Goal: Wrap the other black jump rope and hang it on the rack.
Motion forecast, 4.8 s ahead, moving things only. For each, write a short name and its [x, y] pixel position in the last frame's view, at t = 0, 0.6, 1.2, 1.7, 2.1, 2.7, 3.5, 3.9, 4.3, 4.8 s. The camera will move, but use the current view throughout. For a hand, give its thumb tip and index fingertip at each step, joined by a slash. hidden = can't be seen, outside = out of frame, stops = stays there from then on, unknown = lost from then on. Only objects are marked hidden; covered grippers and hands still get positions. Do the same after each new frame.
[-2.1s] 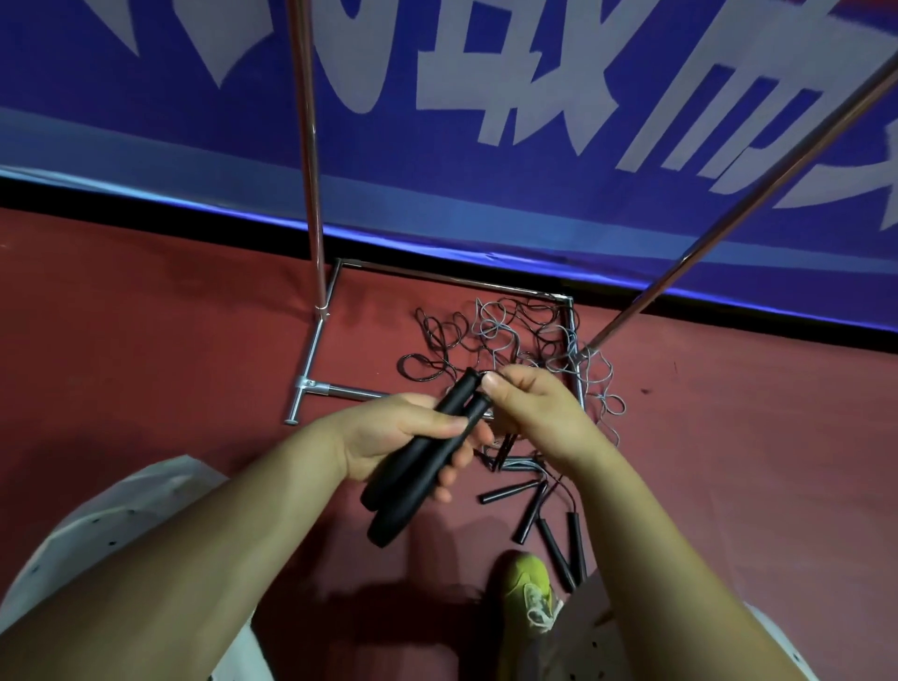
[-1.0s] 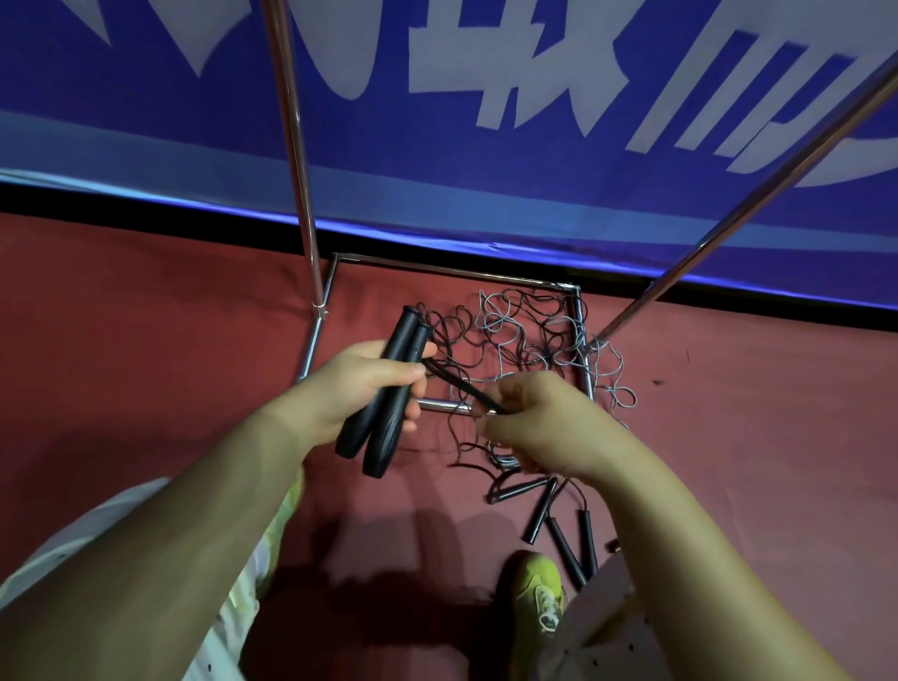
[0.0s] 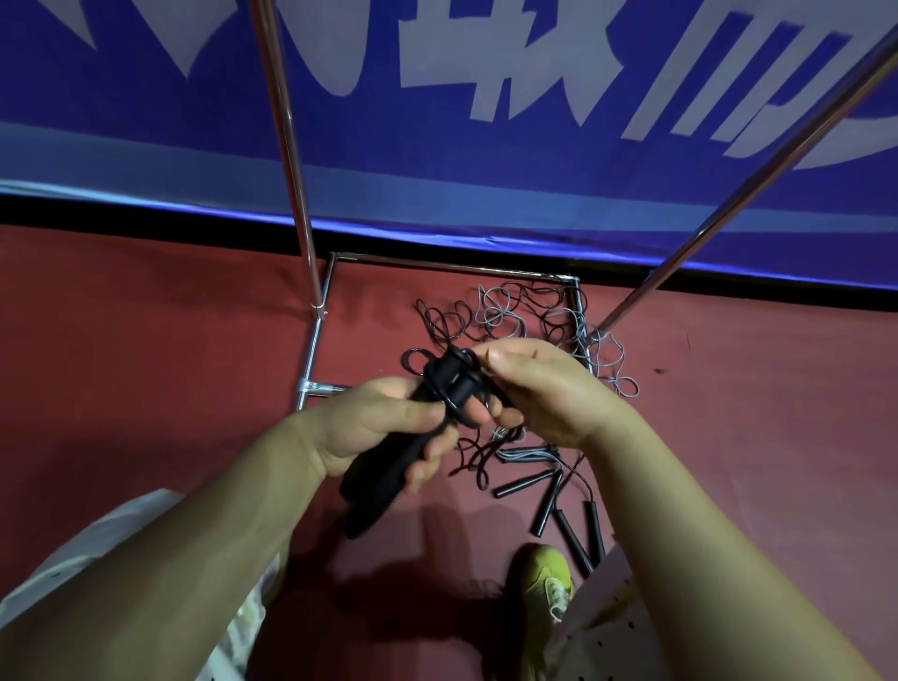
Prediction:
black jump rope with thick handles: [411, 435] [426, 409] [386, 383] [434, 438] [450, 430] [448, 407] [458, 387] [487, 394] [465, 374] [488, 404]
left hand: [458, 419]/[491, 424] [461, 385]/[469, 363] [425, 329]/[416, 348] [475, 424]/[463, 425] [495, 403]/[486, 409] [465, 364]/[530, 421] [488, 388]/[465, 406] [495, 392]/[554, 422] [478, 385]/[488, 401] [497, 423]/[483, 427]
right hand: [471, 361]/[452, 384] [473, 346]/[478, 398] [462, 385]/[482, 404] [475, 378]/[496, 384] [475, 338]/[483, 364] [502, 331]/[498, 366] [467, 343]/[484, 402] [511, 348]/[478, 377] [504, 324]/[502, 392] [499, 347]/[515, 427]

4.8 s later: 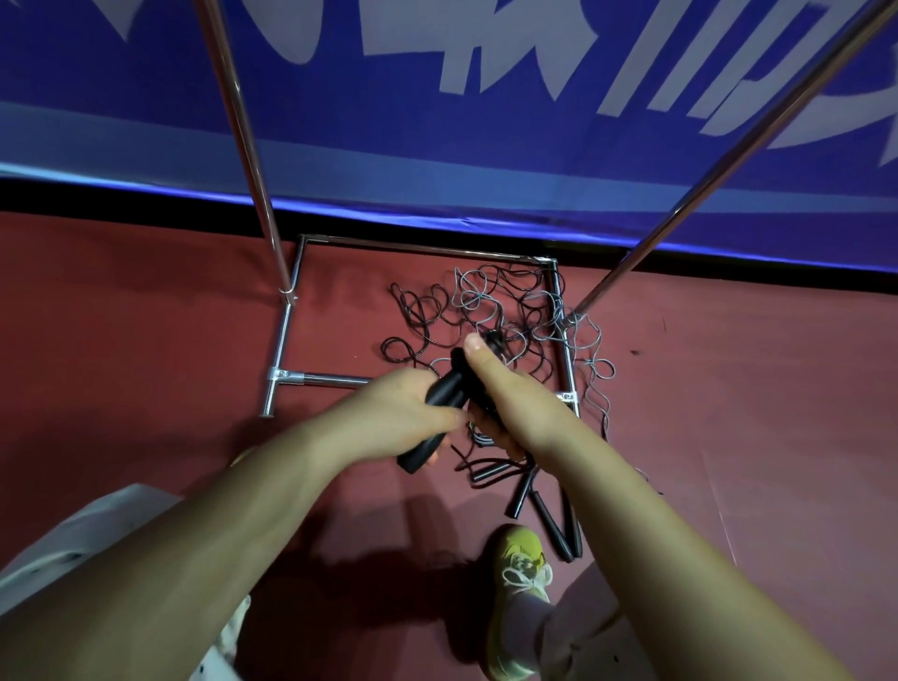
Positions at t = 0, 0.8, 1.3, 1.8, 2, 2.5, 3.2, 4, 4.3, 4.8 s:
black jump rope with thick handles: [452, 393] [462, 377] [449, 382] [464, 387] [469, 383] [455, 371] [468, 404] [518, 446] [446, 391] [438, 362]
left hand: [463, 413]/[448, 417] [477, 402]/[472, 406] [469, 409]/[441, 406] [486, 399]/[456, 413] [455, 367]/[520, 425] [464, 398]/[472, 404] [467, 427]/[456, 436] [551, 502]/[583, 527] [455, 435]/[484, 462] [455, 368]/[476, 417]
right hand: [462, 335]/[480, 416] [481, 314]/[476, 391] [479, 338]/[485, 411] [469, 340]/[494, 397] [492, 347]/[476, 398] [485, 323]/[493, 396] [497, 342]/[481, 431] [548, 383]/[496, 432] [478, 417]/[467, 377] [486, 381]/[496, 414]

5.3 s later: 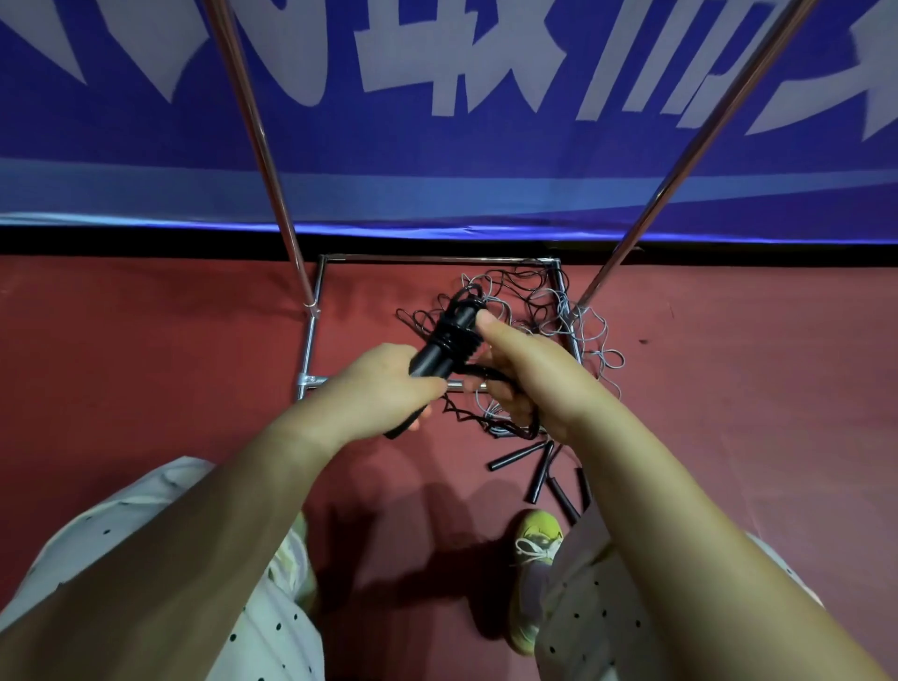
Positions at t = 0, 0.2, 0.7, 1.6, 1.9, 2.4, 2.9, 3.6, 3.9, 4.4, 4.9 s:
black jump rope with thick handles: [439, 359] [446, 365] [450, 350] [446, 337] [449, 353] [470, 335] [445, 308] [454, 317] [465, 316] [463, 335] [437, 325]
left hand: [440, 379]/[431, 389] [437, 386]/[418, 391] [439, 320]/[510, 395] [453, 345]/[438, 379] [471, 386]/[438, 378] [438, 312]/[480, 391] [418, 292]/[460, 363] [430, 302]/[445, 360] [461, 348]/[442, 338] [451, 300]/[505, 385] [414, 286]/[457, 372]
right hand: [472, 312]/[467, 386] [445, 332]/[471, 394] [474, 325]/[477, 376] [461, 321]/[486, 377] [455, 323]/[474, 375] [495, 304]/[479, 356] [499, 297]/[494, 355] [473, 332]/[491, 359] [462, 313]/[481, 361] [483, 321]/[482, 361] [477, 354]/[482, 405]

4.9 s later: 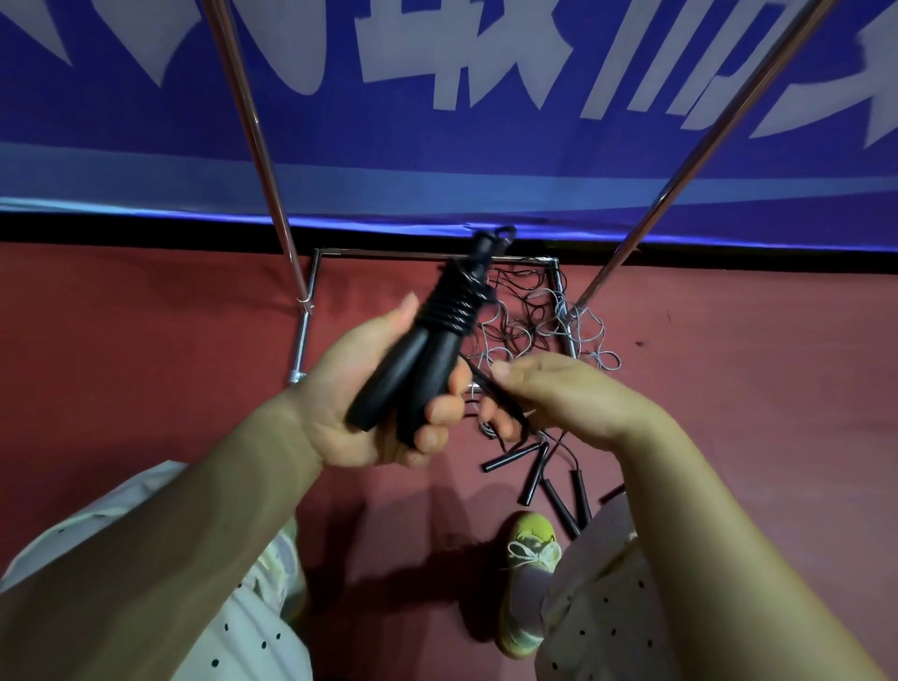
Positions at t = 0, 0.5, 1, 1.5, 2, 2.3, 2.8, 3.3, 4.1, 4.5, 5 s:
black jump rope with thick handles: [439, 333] [442, 343] [454, 342] [463, 349] [451, 329] [423, 295] [432, 316] [435, 322] [463, 337] [431, 319] [417, 326]
left hand: [416, 292]/[461, 385] [435, 309]/[458, 379] [464, 360]/[456, 359] [441, 332]/[498, 416] [427, 313]/[464, 391] [392, 280]/[441, 360] [404, 297]/[430, 372] [413, 312]/[421, 371] [434, 320]/[499, 414] [405, 297]/[451, 379] [398, 307]/[418, 385]
right hand: [480, 363]/[484, 416] [471, 337]/[469, 403] [460, 327]/[465, 393] [487, 314]/[492, 384] [469, 342]/[464, 380] [463, 350]/[470, 372] [466, 341]/[480, 397] [470, 334]/[463, 381] [485, 317]/[492, 377] [455, 359]/[453, 380] [465, 353]/[451, 388]

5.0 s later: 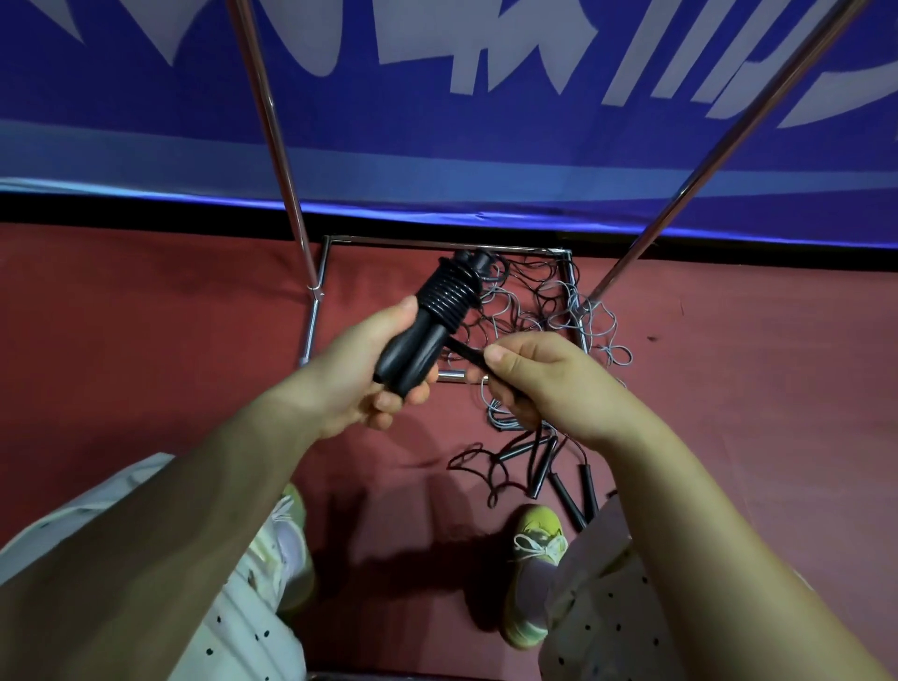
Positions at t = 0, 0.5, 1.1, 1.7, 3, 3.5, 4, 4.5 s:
black jump rope with thick handles: [436, 317] [481, 332] [478, 320] [436, 296] [467, 339] [439, 305] [463, 332] [489, 347]
left hand: [417, 297]/[437, 377] [474, 360]/[463, 325] [447, 310]/[494, 394] [397, 288]/[442, 360] [437, 311]/[473, 418] [407, 284]/[455, 366] [446, 319]/[449, 377] [452, 333]/[511, 430]
right hand: [485, 345]/[470, 381] [465, 325]/[469, 379] [493, 342]/[473, 365] [476, 356]/[493, 377] [487, 340]/[448, 377] [472, 359]/[477, 385] [460, 329]/[450, 392] [487, 347]/[469, 375]

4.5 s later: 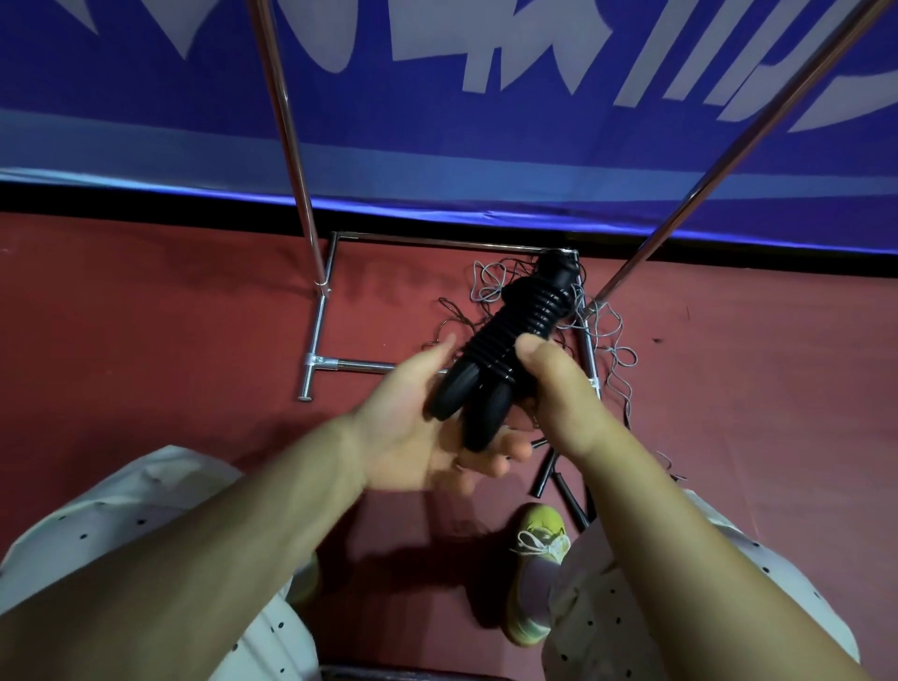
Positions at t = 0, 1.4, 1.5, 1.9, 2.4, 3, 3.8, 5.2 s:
black jump rope with thick handles: [505, 345] [476, 314] [479, 323] [482, 337] [458, 306] [482, 340] [475, 336] [451, 309]
left hand: [469, 331]/[527, 428] [461, 318]/[440, 356] [470, 343]/[439, 347] [441, 311]/[481, 391] [419, 287]/[463, 363] [476, 394]/[443, 352] [443, 316]/[470, 394] [445, 330]/[422, 341]
right hand: [504, 345]/[484, 373] [476, 340]/[473, 382] [476, 332]/[468, 379] [485, 344]/[492, 385] [508, 344]/[480, 384] [469, 340]/[493, 382] [476, 337]/[478, 386] [474, 371]/[490, 388]

